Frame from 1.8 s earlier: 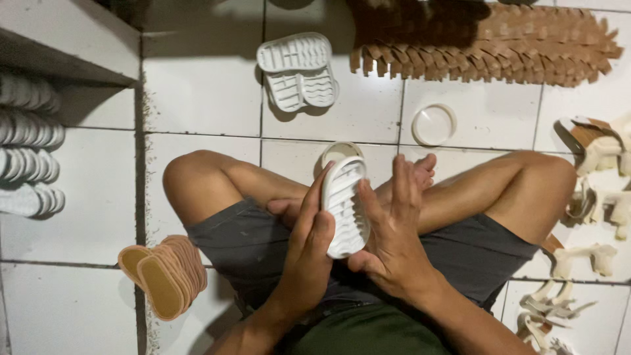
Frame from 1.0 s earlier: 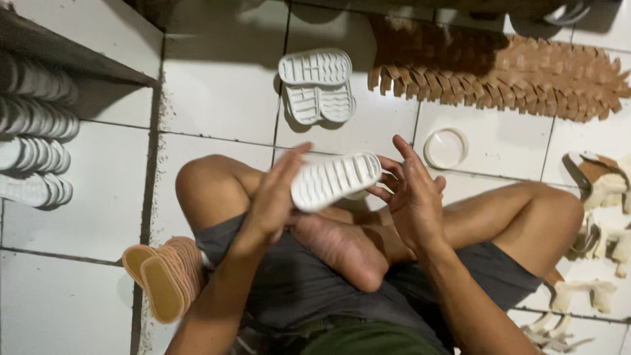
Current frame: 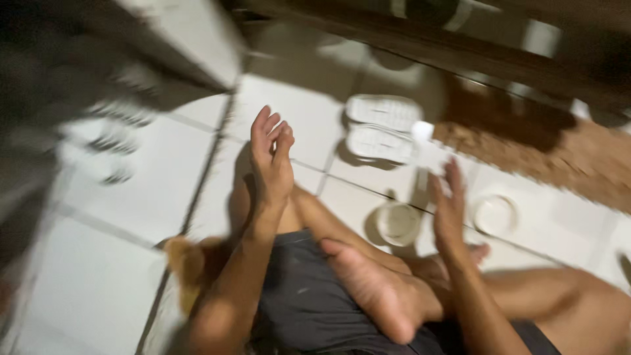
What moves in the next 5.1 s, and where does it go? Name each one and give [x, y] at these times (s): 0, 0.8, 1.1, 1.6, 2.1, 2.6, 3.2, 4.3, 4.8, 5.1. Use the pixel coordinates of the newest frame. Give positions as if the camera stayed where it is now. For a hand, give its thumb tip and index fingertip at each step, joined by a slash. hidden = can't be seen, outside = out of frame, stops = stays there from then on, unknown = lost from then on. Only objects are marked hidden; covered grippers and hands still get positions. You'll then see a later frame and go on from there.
white rubber shoe sole: [91, 163] [60, 130] [181, 175] [367, 249] [403, 306] [419, 279] [403, 250] [401, 303] [429, 288] [437, 274]
left hand: [285, 132]/[267, 112] [33, 138]/[36, 139] [183, 209]/[172, 173] [372, 278]/[375, 244] [424, 351]/[432, 317] [451, 332]/[449, 290] [411, 285]/[406, 253] [426, 342]/[433, 284] [446, 327]/[452, 271] [460, 313]/[462, 255]
right hand: [436, 178]/[453, 159] [443, 229]/[463, 209] [393, 261]/[398, 226] [409, 267]/[425, 247] outside/[456, 326] outside/[460, 349] [437, 313]/[410, 275] outside/[451, 340] outside/[462, 308] outside/[452, 299]

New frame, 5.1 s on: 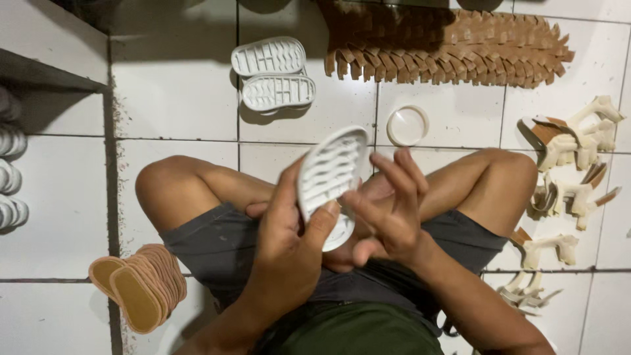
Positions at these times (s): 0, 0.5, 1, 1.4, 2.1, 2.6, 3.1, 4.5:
white rubber shoe sole: [331, 185] [302, 167] [341, 202] [312, 183] [298, 169] [322, 217] [316, 223] [255, 75]
left hand: [329, 202]/[322, 150] [308, 192]/[289, 150] [292, 194]/[312, 158] [277, 169]/[303, 141] [262, 164]/[294, 149] [295, 231]/[315, 190] [282, 222]/[308, 194] [199, 134]/[208, 119]
right hand: [354, 272]/[343, 199] [333, 293]/[321, 228] [353, 250]/[322, 203] [308, 278]/[309, 203] [300, 297]/[293, 224] [335, 255]/[335, 180] [303, 260]/[296, 199] [229, 120]/[258, 61]

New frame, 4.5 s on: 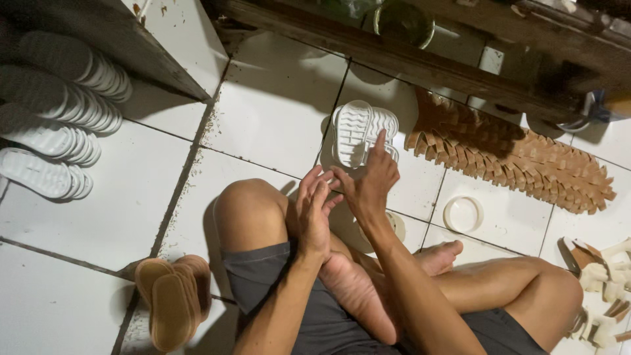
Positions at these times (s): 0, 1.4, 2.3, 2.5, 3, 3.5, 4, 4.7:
white rubber shoe sole: [35, 173] [91, 184] [401, 300] [406, 296] [423, 264] [345, 225] [367, 254] [417, 292]
left hand: [320, 182]/[320, 166] [96, 209]/[81, 187] [448, 341]/[446, 296] [464, 343]/[463, 296] [478, 313]/[473, 282] [394, 243]/[387, 221] [402, 285]/[385, 237] [461, 329]/[450, 291]
right hand: [332, 170]/[386, 134] [393, 263]/[395, 230] outside/[478, 308] outside/[481, 331] outside/[489, 291] [400, 275]/[402, 239] [431, 285]/[438, 271] outside/[480, 298]

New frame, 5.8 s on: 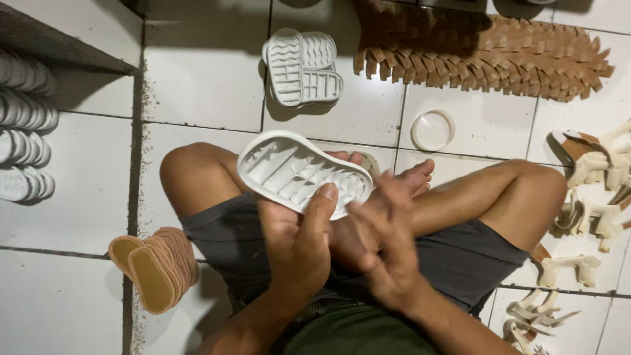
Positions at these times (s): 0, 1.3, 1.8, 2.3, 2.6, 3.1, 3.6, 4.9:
white rubber shoe sole: [305, 176] [328, 197] [333, 193] [345, 221] [329, 204] [334, 89] [323, 66] [323, 66]
white rubber shoe sole: [8, 183] [8, 183] [8, 183] [8, 183] [8, 183] [8, 183] [8, 183] outside
left hand: [329, 190]/[329, 161] [315, 177]/[338, 155] [302, 189]/[321, 155] [320, 219]/[338, 186] [293, 194]/[323, 167] [287, 124]/[281, 98] [255, 117]/[260, 103] outside
right hand: [368, 255]/[356, 204] [326, 262]/[328, 190] [341, 277]/[347, 207] [350, 244]/[344, 181] [321, 264]/[324, 199] [332, 120]/[376, 79] [308, 102]/[344, 56] [330, 185]/[330, 148]

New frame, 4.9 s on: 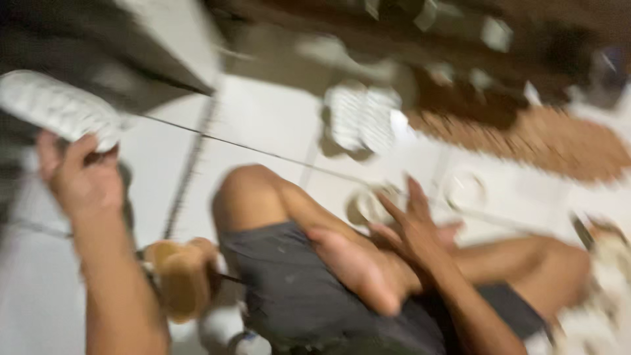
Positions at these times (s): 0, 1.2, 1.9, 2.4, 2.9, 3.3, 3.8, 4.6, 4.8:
white rubber shoe sole: [61, 108] [411, 278] [431, 224] [321, 225] [379, 250] [406, 278] [427, 250] [413, 220] [405, 220]
left hand: [94, 140]/[54, 112] [452, 314]/[456, 271] [448, 257]/[457, 227] [335, 225]/[334, 194] [401, 281]/[403, 228] [433, 309]/[436, 256] [450, 287]/[451, 228] [444, 259]/[426, 204] [434, 257]/[422, 204]
right hand: [375, 228]/[381, 193] outside/[478, 283] [444, 337]/[409, 276] [376, 230]/[387, 200] [447, 291]/[441, 254] [467, 335]/[454, 258] [464, 336]/[461, 269] outside/[422, 285] [480, 343]/[452, 282]

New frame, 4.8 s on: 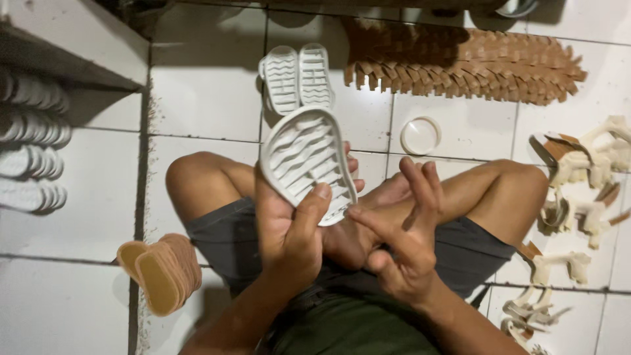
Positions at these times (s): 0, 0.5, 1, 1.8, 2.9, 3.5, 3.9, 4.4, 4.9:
white rubber shoe sole: [309, 165] [331, 189] [330, 190] [332, 208] [301, 140] [291, 59] stops
white rubber shoe sole: [15, 194] [15, 194] [15, 194] [15, 194] [15, 194] [15, 194] [15, 194] outside outside
left hand: [321, 190]/[305, 142] [303, 175]/[333, 152] [308, 172]/[335, 152] [311, 210]/[327, 185] [251, 122]/[268, 111] [250, 32]/[243, 31] [184, 69]/[174, 56] outside outside
right hand: [374, 260]/[354, 212] [326, 257]/[330, 186] [320, 250]/[326, 177] [336, 245]/[328, 184] [353, 136]/[350, 116] [323, 36]/[335, 27] [345, 91]/[357, 68] [376, 122]/[389, 104] [347, 186]/[342, 161]

